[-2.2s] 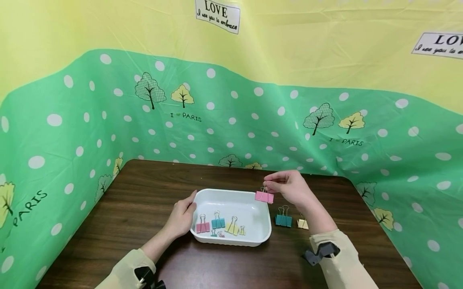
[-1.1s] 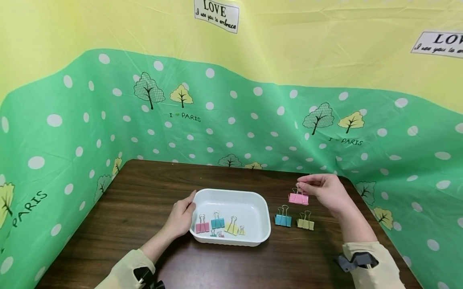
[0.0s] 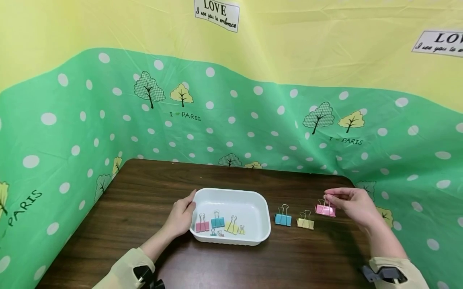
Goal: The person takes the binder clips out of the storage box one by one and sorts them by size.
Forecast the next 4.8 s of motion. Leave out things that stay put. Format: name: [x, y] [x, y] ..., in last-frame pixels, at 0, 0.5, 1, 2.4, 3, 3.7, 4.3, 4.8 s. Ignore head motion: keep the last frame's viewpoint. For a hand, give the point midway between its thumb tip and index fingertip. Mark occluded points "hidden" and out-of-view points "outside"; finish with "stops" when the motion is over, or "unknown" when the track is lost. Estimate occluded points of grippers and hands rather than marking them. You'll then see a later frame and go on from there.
large pink binder clip: [326, 210] [326, 216] [330, 223] [329, 230] stops
right hand: [332, 196] [333, 203] [338, 210] [339, 218] [341, 215] [338, 199] [326, 190] [314, 189]

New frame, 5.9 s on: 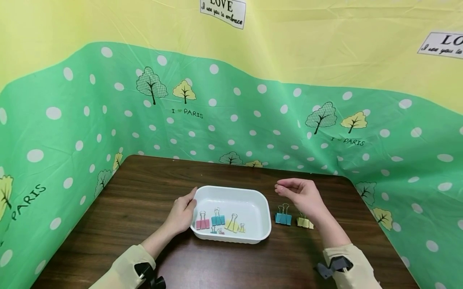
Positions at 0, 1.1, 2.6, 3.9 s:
yellow binder clip: [232, 225] [232, 225] [233, 225] [255, 212]
right hand: [285, 188] [254, 200] [239, 217] [264, 201]

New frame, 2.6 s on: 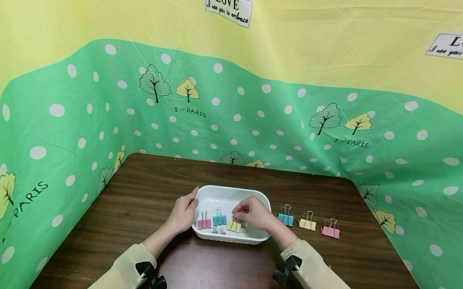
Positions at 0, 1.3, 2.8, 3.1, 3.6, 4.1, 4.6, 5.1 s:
yellow binder clip: [234, 226] [258, 212] [289, 232] [288, 238] [287, 241] stops
right hand: [241, 217] [266, 202] [296, 222] [295, 228] [293, 232] [294, 224] [293, 214] [286, 209]

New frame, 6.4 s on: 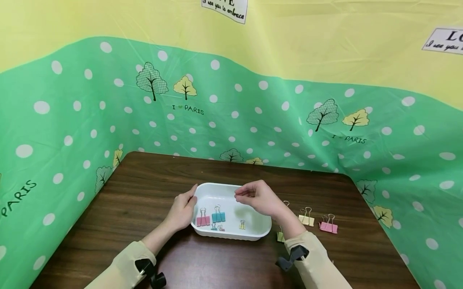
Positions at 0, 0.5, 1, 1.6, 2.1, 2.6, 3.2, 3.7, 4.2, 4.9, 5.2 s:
blue binder clip: [218, 217] [218, 217] [218, 217] [219, 217] [219, 217] [224, 211] [243, 205] [264, 204] [285, 212] [311, 225] [313, 230]
right hand: [243, 199] [232, 201] [227, 204] [222, 208] [222, 208] [228, 202] [248, 195] [269, 194] [290, 201] [316, 213] [319, 219]

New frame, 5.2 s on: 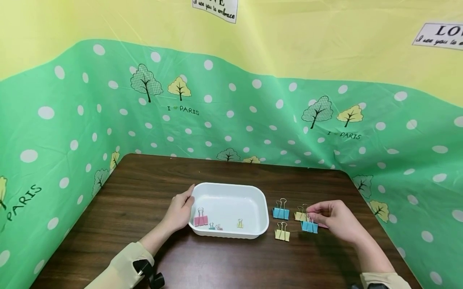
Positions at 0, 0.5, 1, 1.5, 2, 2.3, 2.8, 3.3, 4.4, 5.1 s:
blue binder clip: [310, 226] [310, 235] [309, 238] stops
right hand: [316, 215] [315, 225] [315, 228] [314, 229] [316, 221] [315, 215] [306, 205] [291, 199] [250, 195] [226, 199]

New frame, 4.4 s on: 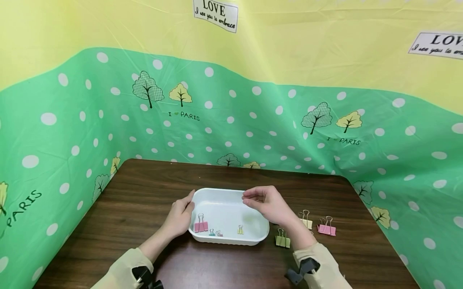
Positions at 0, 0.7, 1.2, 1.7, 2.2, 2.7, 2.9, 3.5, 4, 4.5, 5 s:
medium pink binder clip: [201, 226] [201, 226] [201, 226] [201, 226] [201, 226] [206, 219] [211, 217] [239, 212] [260, 212] [280, 215] [294, 221]
right hand: [250, 201] [227, 205] [212, 208] [207, 214] [206, 217] [213, 210] [217, 207] [248, 203] [270, 203] [290, 206] [305, 210]

